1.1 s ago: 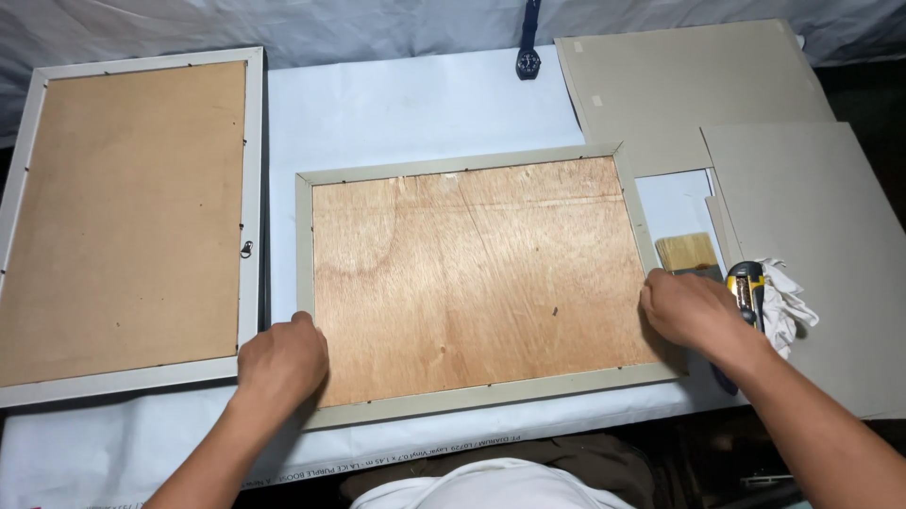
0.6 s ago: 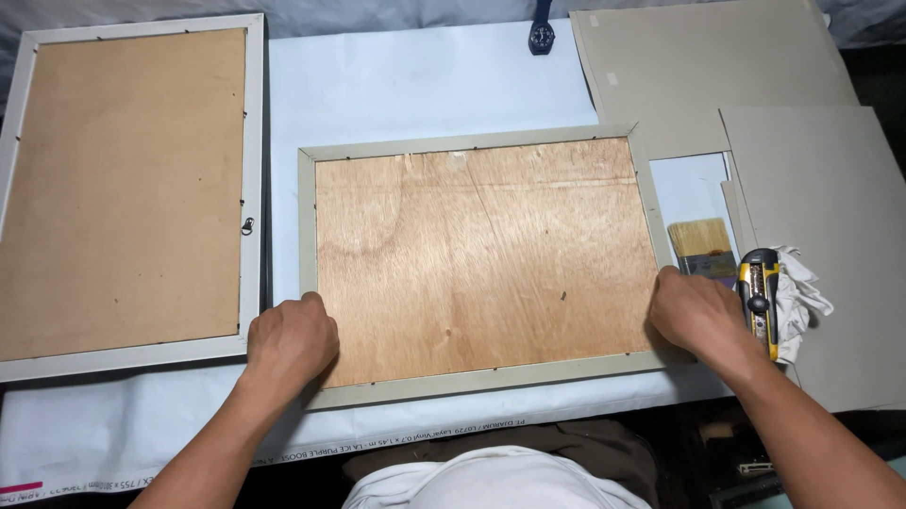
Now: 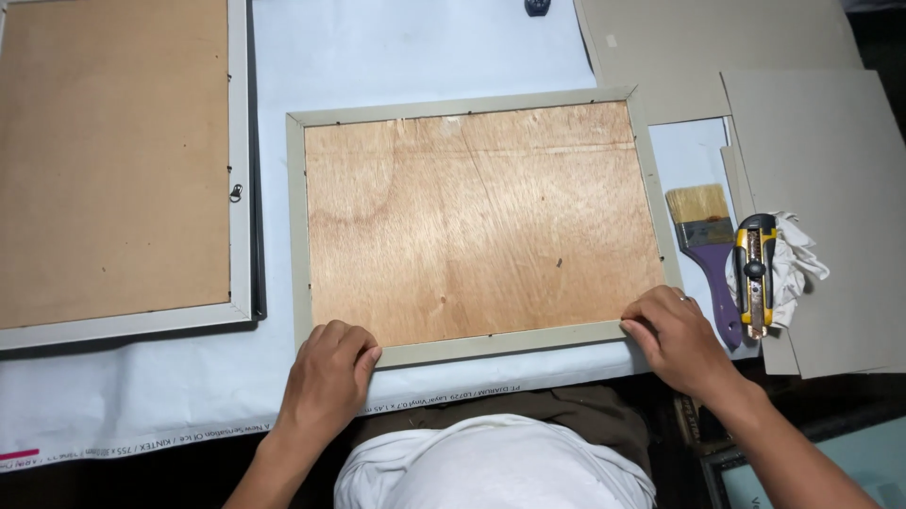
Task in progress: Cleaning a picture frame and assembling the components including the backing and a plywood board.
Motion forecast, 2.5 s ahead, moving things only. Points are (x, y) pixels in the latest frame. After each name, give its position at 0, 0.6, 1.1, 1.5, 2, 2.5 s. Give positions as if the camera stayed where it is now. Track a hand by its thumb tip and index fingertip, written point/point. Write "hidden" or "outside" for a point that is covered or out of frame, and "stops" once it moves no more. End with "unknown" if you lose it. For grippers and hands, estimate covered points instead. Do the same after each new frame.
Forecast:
beige picture frame with plywood backing: (481, 226) (483, 232) (488, 231) (481, 226) (499, 235) (495, 233)
left hand: (373, 354)/(368, 351) (359, 356)/(363, 363) (371, 361)/(369, 362) (369, 355)/(369, 358) (355, 351)/(342, 334) (341, 269)/(293, 261)
right hand: (628, 326)/(630, 323) (628, 325)/(628, 330) (498, 344)/(498, 346) (494, 335)/(497, 342) (564, 314)/(566, 292) (636, 206)/(660, 202)

